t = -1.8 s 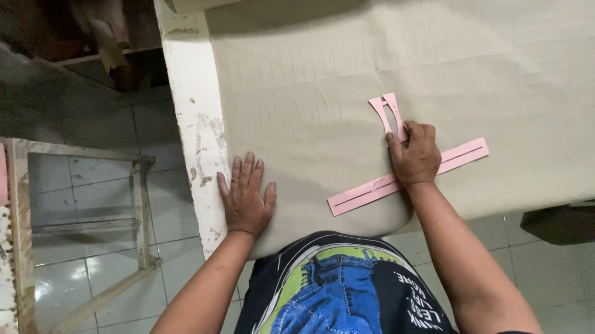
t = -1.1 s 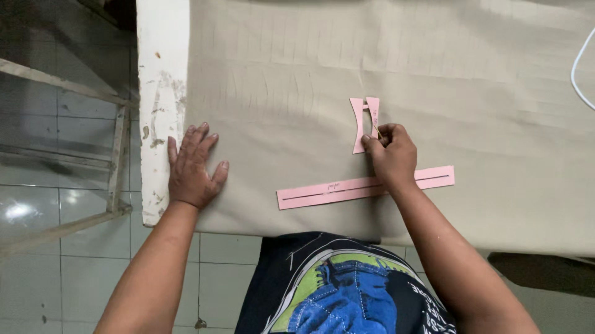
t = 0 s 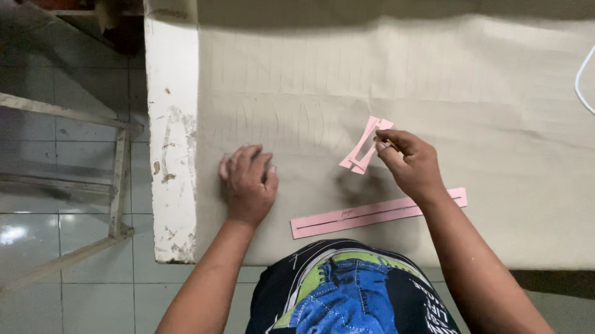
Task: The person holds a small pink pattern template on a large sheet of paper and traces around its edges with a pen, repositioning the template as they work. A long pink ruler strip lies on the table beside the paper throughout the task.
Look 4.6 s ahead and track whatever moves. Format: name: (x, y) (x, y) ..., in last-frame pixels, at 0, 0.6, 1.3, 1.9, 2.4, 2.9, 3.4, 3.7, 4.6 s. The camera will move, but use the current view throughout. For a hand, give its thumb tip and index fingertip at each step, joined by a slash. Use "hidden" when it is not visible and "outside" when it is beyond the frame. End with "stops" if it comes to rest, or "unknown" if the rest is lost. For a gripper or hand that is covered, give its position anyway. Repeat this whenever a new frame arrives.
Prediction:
small pink pattern template: (366, 145) (347, 134) (347, 133) (347, 135) (347, 135) (350, 133) (351, 128) (352, 129) (353, 133)
thin yellowish pen: (390, 143) (372, 122) (368, 120) (366, 121) (365, 121) (364, 100) (341, 107) (345, 106) (357, 105)
left hand: (271, 170)/(268, 157) (334, 151)/(334, 121) (332, 147)/(337, 122) (331, 150)/(336, 122) (336, 157)/(336, 122) (351, 159)/(343, 139) (360, 160)/(350, 136) (361, 158)/(350, 136) (342, 153)/(345, 142)
right hand: (380, 146)/(381, 134) (355, 123)/(360, 113) (354, 121)/(361, 112) (354, 124)/(360, 113) (352, 122)/(360, 111) (363, 105)/(361, 102) (347, 112)/(345, 108) (348, 116)/(348, 112) (360, 107)/(359, 103)

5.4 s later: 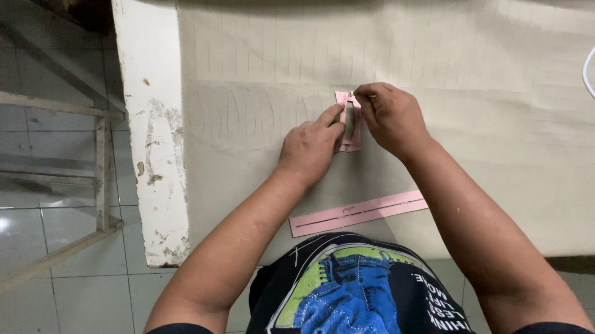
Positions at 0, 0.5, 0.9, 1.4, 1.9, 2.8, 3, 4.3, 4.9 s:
thin yellowish pen: (354, 95) (347, 113) (347, 106) (344, 143) (347, 146) (344, 153) (337, 153) hidden (360, 96)
left hand: (334, 142)/(334, 138) (335, 141)/(331, 137) (334, 142)/(333, 136) (337, 147)/(335, 131) (337, 146)/(336, 131) (337, 137)/(344, 123) (337, 135)/(344, 123) (341, 155)/(344, 93) (337, 161)/(348, 114)
right hand: (359, 95)/(359, 92) (358, 122)/(352, 113) (357, 118)/(348, 109) (358, 147)/(351, 141) (360, 160)/(353, 152) (351, 164)/(345, 156) (346, 163)/(340, 155) (349, 137)/(345, 133) (370, 98)/(366, 93)

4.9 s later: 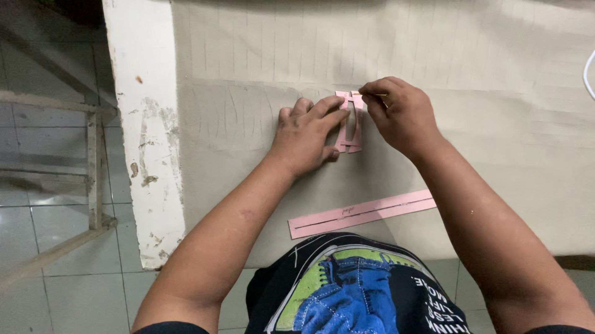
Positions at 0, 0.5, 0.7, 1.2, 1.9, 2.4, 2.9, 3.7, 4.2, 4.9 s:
thin yellowish pen: (359, 95) (353, 95) (358, 93) (356, 96) (361, 94) (363, 138) (360, 152) (361, 153) (352, 148) (360, 144)
left hand: (335, 160)/(346, 112) (337, 156)/(346, 113) (339, 158)/(347, 114) (338, 155)/(347, 113) (334, 155)/(357, 117) (334, 157)/(356, 117) (332, 156)/(353, 116) (332, 148)/(354, 116) (334, 150)/(354, 117) (336, 153)/(343, 108)
right hand: (369, 96)/(365, 91) (362, 95)/(358, 93) (367, 93)/(364, 92) (363, 99)/(360, 96) (371, 96)/(366, 93) (371, 144)/(365, 140) (370, 158)/(364, 150) (368, 163)/(362, 156) (362, 158)/(355, 151) (366, 150)/(362, 143)

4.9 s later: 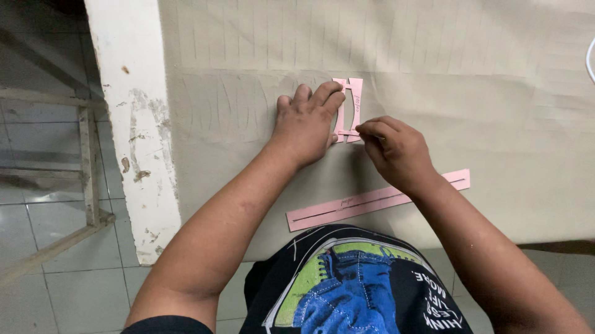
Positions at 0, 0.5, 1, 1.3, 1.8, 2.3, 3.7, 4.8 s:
small pink pattern template: (349, 110) (347, 110) (346, 110) (345, 110) (372, 107) (368, 109) (369, 110) (373, 112)
thin yellowish pen: (358, 133) (352, 91) (351, 89) (371, 97) (399, 110) (392, 114) (387, 115) (367, 94)
left hand: (333, 143)/(340, 96) (334, 141)/(341, 101) (332, 143)/(339, 101) (330, 142)/(334, 99) (322, 139)/(323, 101) (349, 137)/(356, 102) (356, 141)/(365, 111) (354, 138)/(366, 117)
right hand: (364, 139)/(360, 132) (359, 98)/(357, 93) (362, 98)/(356, 91) (382, 113)/(370, 103) (381, 114)/(384, 111) (379, 117)/(382, 115) (376, 119)/(383, 115) (370, 97)/(372, 92)

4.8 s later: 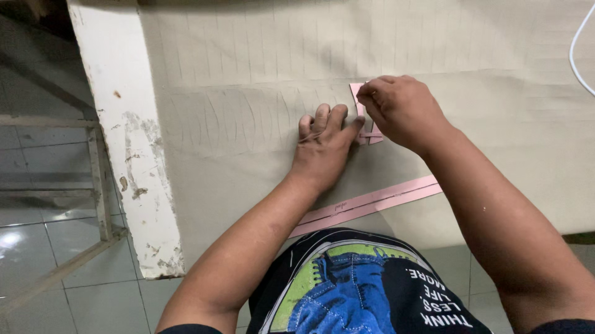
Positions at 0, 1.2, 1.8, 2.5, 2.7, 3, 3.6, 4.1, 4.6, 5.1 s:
thin yellowish pen: (359, 96) (369, 84) (379, 87) (372, 130) (367, 93) (372, 132) (370, 143) (356, 150) (356, 147) (366, 143)
left hand: (349, 141)/(360, 119) (354, 142)/(355, 134) (353, 142)/(357, 126) (354, 144)/(357, 122) (352, 143)/(354, 126) (352, 144)/(353, 127) (354, 142)/(358, 109) (352, 142)/(357, 115) stops
right hand: (362, 99)/(364, 95) (373, 84)/(371, 80) (376, 86)/(377, 83) (374, 133)/(374, 129) (375, 104)/(374, 99) (380, 137)/(380, 133) (380, 155)/(375, 145) (367, 161)/(363, 151) (365, 158)/(361, 151) (373, 150)/(372, 145)

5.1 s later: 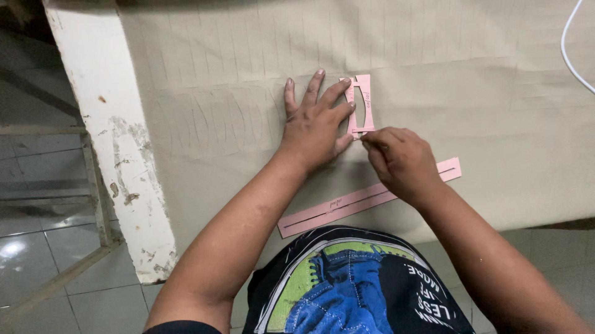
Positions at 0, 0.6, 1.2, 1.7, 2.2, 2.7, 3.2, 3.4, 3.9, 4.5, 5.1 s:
thin yellowish pen: (361, 138) (356, 121) (360, 118) (348, 83) (364, 79) (364, 84) (386, 77) (391, 78) (375, 100) (387, 138) (372, 144)
left hand: (349, 139)/(351, 109) (350, 147)/(347, 78) (349, 150)/(350, 98) (348, 147)/(349, 106) (349, 138)/(349, 103) (347, 128)/(350, 103) (352, 130)/(366, 103) stops
right hand: (368, 145)/(366, 140) (360, 128)/(360, 124) (367, 119)/(367, 115) (353, 86)/(352, 81) (369, 83)/(368, 79) (369, 86)/(369, 83) (381, 77)/(380, 74) (384, 78)/(383, 75) (378, 106)/(377, 102) (387, 140)/(384, 136) (379, 150)/(376, 143)

